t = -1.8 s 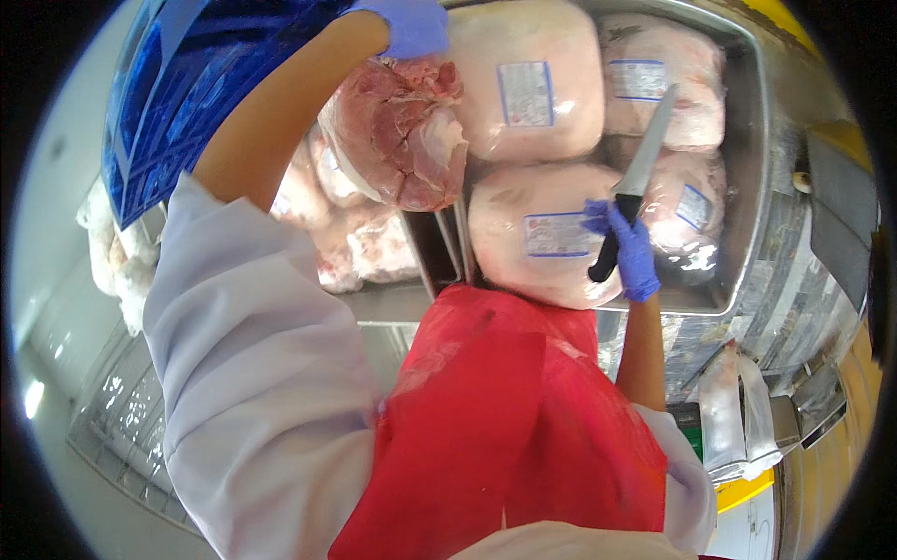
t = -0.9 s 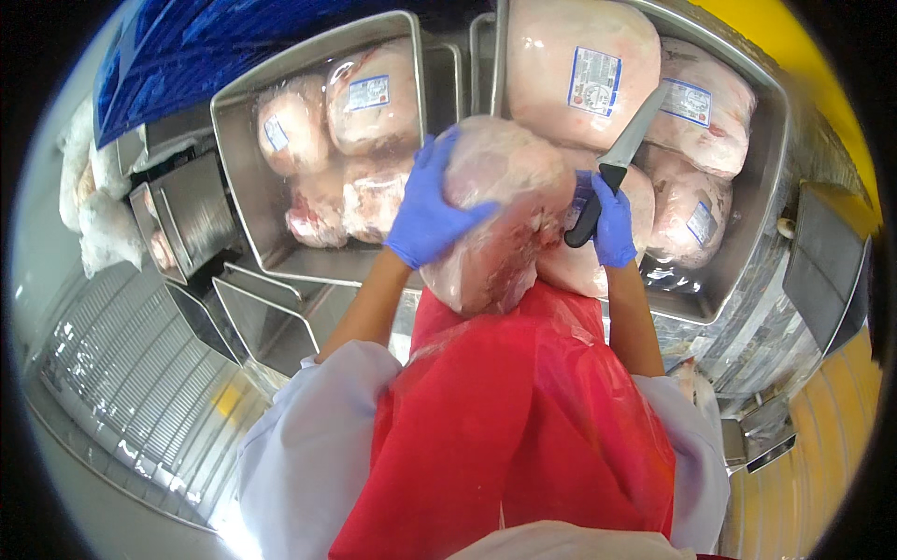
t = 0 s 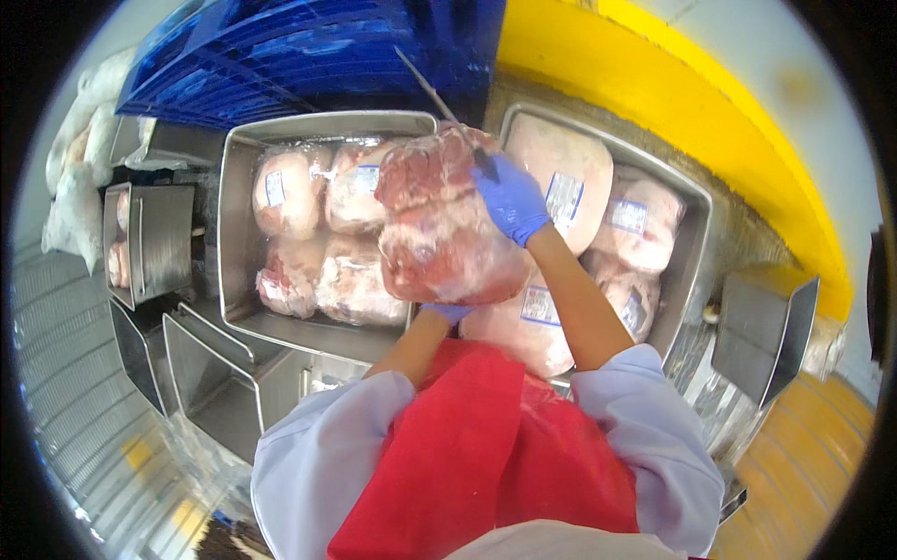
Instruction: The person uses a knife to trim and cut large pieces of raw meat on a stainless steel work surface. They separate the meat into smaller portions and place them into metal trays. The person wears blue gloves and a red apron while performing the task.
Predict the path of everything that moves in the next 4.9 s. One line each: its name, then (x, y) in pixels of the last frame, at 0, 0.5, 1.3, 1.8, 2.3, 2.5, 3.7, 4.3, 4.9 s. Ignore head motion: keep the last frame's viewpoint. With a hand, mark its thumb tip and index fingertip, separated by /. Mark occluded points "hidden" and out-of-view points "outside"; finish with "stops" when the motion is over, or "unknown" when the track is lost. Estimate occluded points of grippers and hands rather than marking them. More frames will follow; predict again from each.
black-handled butcher knife: (453, 119) (472, 141) (365, 284) (345, 254) (347, 239) (365, 243) (418, 271) (397, 266) (424, 266)
large unwrapped cut of raw meat: (451, 217) (465, 188) (464, 204) (490, 206) (482, 216) stops
left hand: (470, 264)/(485, 251) (413, 232)/(430, 227) (362, 331)/(346, 303) (326, 287)/(331, 256) (307, 270)/(319, 241) (321, 276)/(332, 250) (417, 326)/(402, 293) (392, 317)/(384, 280) (428, 315)/(410, 285)
right hand: (479, 177)/(487, 170) (488, 190)/(498, 188) (468, 217)/(476, 204) (480, 116)/(506, 92) (452, 112)/(478, 102) (449, 114)/(475, 103) (451, 109)/(484, 113) (448, 113)/(482, 116) (461, 108)/(487, 109)

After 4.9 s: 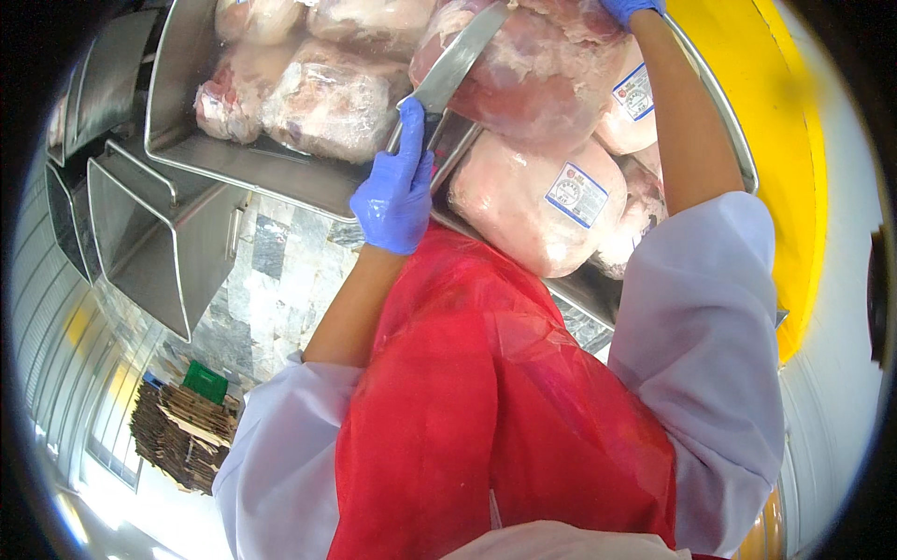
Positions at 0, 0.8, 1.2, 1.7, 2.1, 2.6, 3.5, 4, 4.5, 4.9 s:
black-handled butcher knife: (440, 85) (337, 29) (354, 12) outside outside (432, 2) (353, 112) (372, 127) (402, 101) (412, 97)
large unwrapped cut of raw meat: (526, 59) (556, 54) (549, 53) (539, 48) (523, 48) (520, 52) (527, 80) (523, 75) (525, 71) (539, 64)
left hand: (422, 154)/(412, 105) (301, 86)/(310, 27) (304, 71)/(331, 24) (339, 54)/outside outside outside (293, 192)/(293, 141) (328, 194)/(325, 147) (373, 159)/(361, 115) (380, 151)/(373, 111)

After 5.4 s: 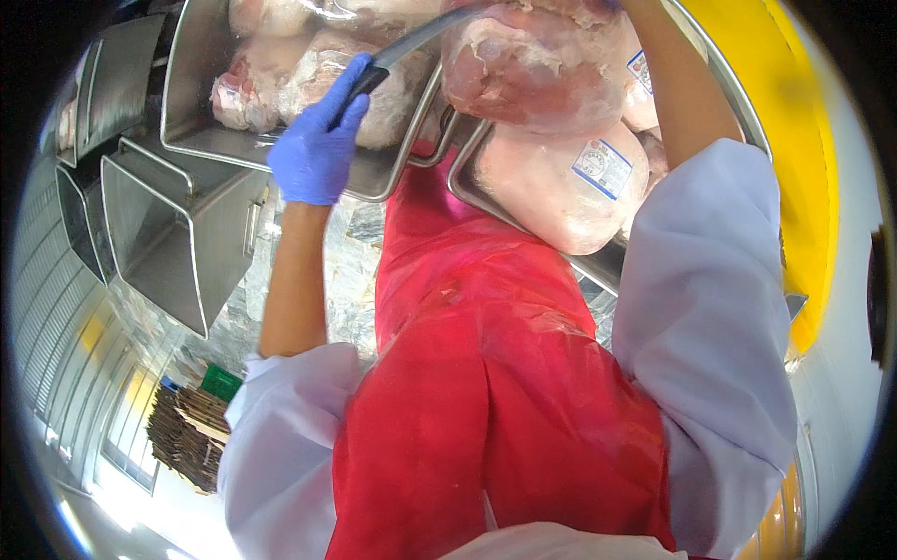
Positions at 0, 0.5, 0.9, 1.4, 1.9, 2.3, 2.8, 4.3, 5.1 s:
black-handled butcher knife: (399, 50) (422, 72) (419, 65) (429, 63) (430, 73) (387, 74) (390, 14) (455, 30) (403, 22)
large unwrapped cut of raw meat: (533, 49) (546, 47) (548, 37) (531, 52) (540, 34) (531, 31) (556, 29) (575, 39) (559, 42)
left hand: (368, 99)/(361, 62) (404, 118)/(389, 86) (390, 108)/(383, 76) (401, 111)/(392, 78) (406, 128)/(396, 93) (366, 129)/(354, 94) (361, 58)/(362, 15) (421, 74)/(407, 54) (366, 55)/(353, 48)
right hand: outside outside outside (539, 11)/(562, 13) outside/(561, 3) outside outside outside outside

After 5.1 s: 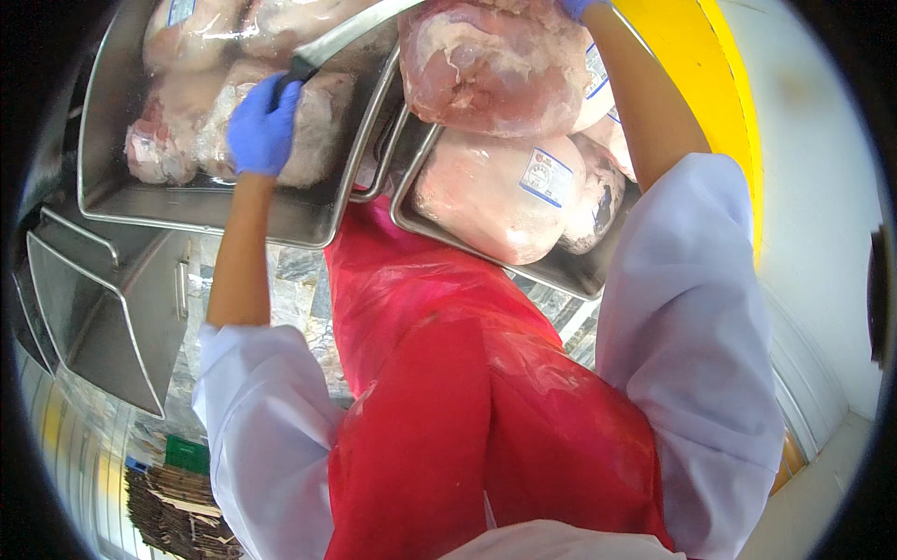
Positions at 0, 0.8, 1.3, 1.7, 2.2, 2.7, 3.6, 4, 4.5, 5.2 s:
black-handled butcher knife: (332, 43) (286, 11) (351, 9) outside (330, 8) (373, 3) (302, 18) (355, 16) (380, 18) (364, 14)
left hand: (294, 83)/(277, 77) (237, 39)/(206, 17) (309, 28)/(279, 14) (336, 7)/outside (288, 37)/(248, 25) (338, 16)/outside (254, 51)/(214, 40) (324, 37)/(296, 23) (336, 34)/(315, 21) (333, 33)/(309, 17)

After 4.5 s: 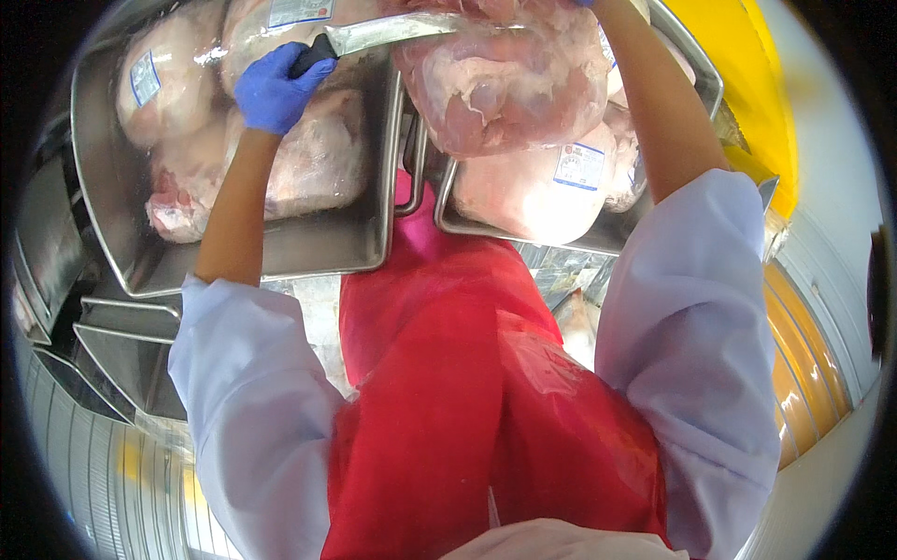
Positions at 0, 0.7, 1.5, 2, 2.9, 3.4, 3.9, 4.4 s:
black-handled butcher knife: (371, 34) (354, 38) (335, 55) (373, 17) (288, 154) (303, 157) (314, 107) (383, 79)
large unwrapped cut of raw meat: (505, 64) (502, 62) (510, 57) (501, 56) (482, 68) (494, 61) stops
left hand: (330, 63)/(303, 53) (327, 67)/(295, 57) (312, 92)/(274, 84) (307, 42)/(304, 26) (249, 212)/(237, 209) (258, 209)/(243, 205) (262, 174)/(237, 146) (339, 137)/(301, 129)
right hand: outside outside outside outside (513, 28)/(487, 16) (573, 32)/(544, 21) (568, 22)/(567, 13) (587, 26)/(589, 23)

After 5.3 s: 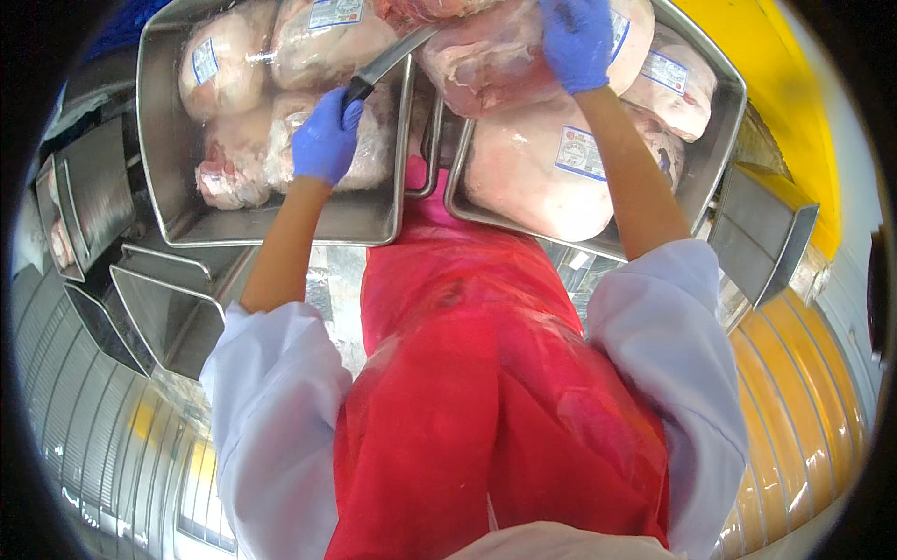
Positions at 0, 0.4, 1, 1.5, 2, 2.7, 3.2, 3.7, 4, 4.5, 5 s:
black-handled butcher knife: (383, 64) (359, 119) (360, 112) (317, 121) (331, 112) (317, 87) (329, 63) (364, 85) (300, 71) (305, 34) (358, 72)
large unwrapped cut of raw meat: (486, 42) (466, 47) (471, 45) (469, 58) (476, 50) (465, 49) (472, 49) (474, 51) (489, 40) (500, 38) (502, 42)
left hand: (355, 103)/(341, 93) (335, 181)/(326, 174) (335, 174)/(332, 170) (302, 183)/(307, 179) (315, 175)/(317, 170) (286, 147)/(268, 135) (300, 103)/(278, 102) (340, 136)/(322, 135) (278, 115)/(259, 101) (274, 65)/(244, 78) (335, 116)/(314, 122)
right hand: outside (496, 18)/(500, 5) (420, 19)/(433, 10) (493, 29)/(517, 28) (465, 8)/(484, 20) (502, 22)/(506, 32) (547, 4)/(549, 7) outside outside outside outside

